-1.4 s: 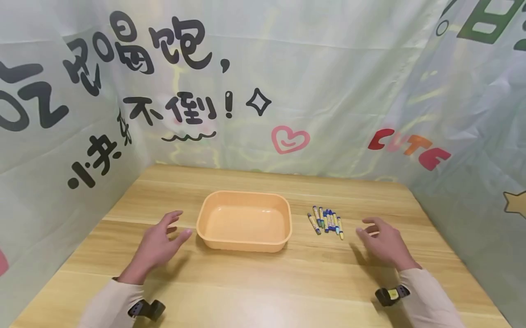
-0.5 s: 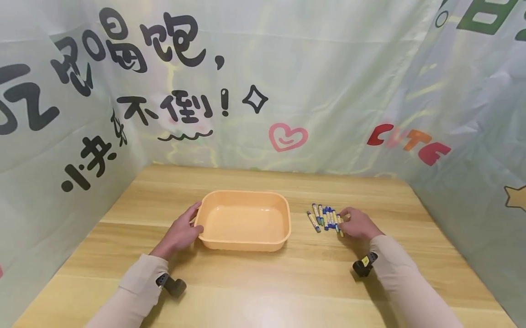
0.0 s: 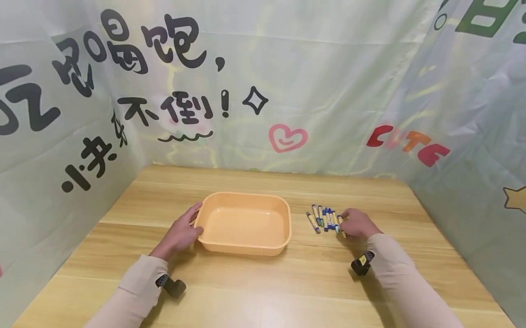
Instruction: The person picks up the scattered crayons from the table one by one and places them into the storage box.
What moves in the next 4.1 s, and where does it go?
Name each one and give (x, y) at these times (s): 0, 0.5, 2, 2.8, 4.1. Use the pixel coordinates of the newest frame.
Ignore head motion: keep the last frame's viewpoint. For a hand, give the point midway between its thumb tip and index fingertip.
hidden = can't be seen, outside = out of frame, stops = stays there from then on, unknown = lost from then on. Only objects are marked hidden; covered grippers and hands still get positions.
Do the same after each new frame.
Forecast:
yellow crayon: (341, 226) (343, 222) (317, 201) (291, 201) (259, 218)
right hand: (349, 224) (350, 222) (320, 199) (293, 200) (262, 219)

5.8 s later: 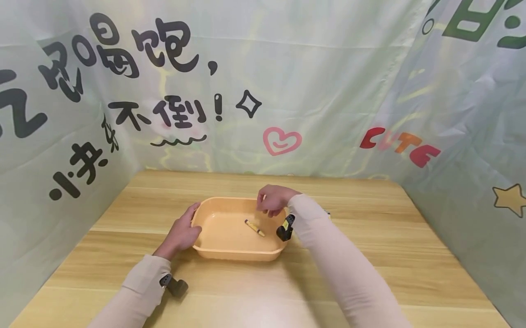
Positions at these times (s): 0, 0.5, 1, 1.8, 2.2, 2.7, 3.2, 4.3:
light blue crayon: (331, 225) (331, 225) (331, 225) (332, 224) (332, 224) (330, 222) (313, 218) (278, 214)
right hand: (262, 209) (299, 198) (328, 209) (334, 219) (337, 220) (333, 217) (316, 213) (278, 209)

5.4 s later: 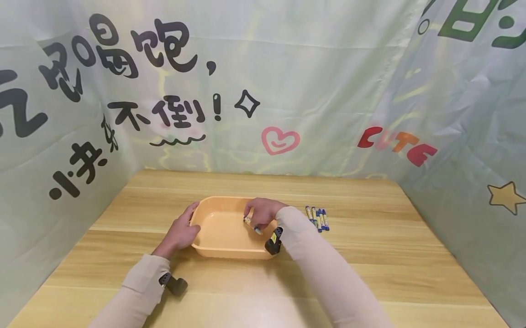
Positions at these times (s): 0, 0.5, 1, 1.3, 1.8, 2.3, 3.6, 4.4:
light blue crayon: (252, 225) (253, 228) (253, 231) (249, 237) stops
right hand: (252, 224) (253, 228) (255, 229) (253, 223) (265, 210) (300, 203) (336, 225) (339, 221)

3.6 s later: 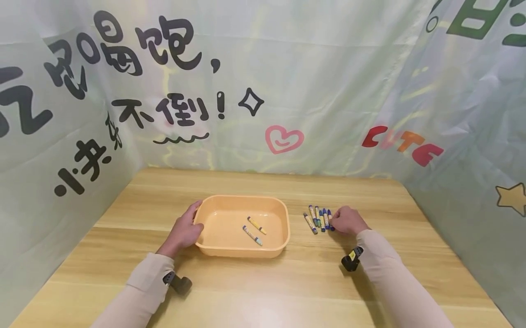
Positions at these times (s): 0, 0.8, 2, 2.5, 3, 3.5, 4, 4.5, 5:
dark blue crayon: (330, 220) (334, 218) (301, 201) (281, 200) (264, 206) (255, 217) (255, 222) (252, 229) (252, 229)
right hand: (340, 225) (343, 221) (304, 200) (285, 200) (268, 206) (258, 218) (259, 225) (260, 220) (277, 201)

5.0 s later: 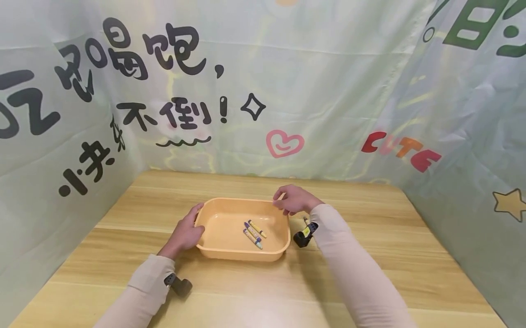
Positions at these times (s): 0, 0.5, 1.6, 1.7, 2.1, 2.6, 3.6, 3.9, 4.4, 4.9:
violet-blue crayon: (326, 223) (326, 223) (326, 222) (327, 222) (327, 223) (327, 220) (308, 213) (299, 212) (281, 212) (269, 215)
right hand: (277, 204) (315, 208) (335, 224) (336, 224) (334, 226) (332, 221) (311, 211) (302, 209) (283, 209) (271, 212)

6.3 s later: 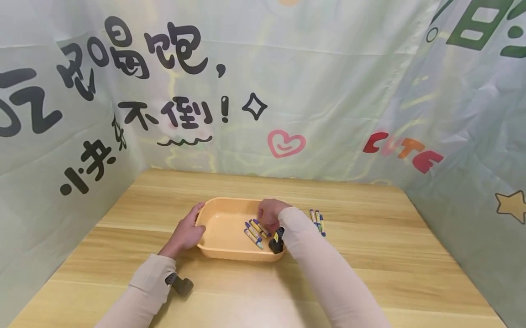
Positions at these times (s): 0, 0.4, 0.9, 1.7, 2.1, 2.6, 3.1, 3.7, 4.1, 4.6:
teal crayon: (322, 226) (322, 226) (322, 226) (322, 226) (323, 226) (326, 231) (328, 231) (324, 224) (318, 217) (309, 212)
right hand: (267, 224) (266, 212) (291, 207) (330, 226) (329, 227) (337, 234) (335, 234) (328, 222) (322, 215) (312, 211)

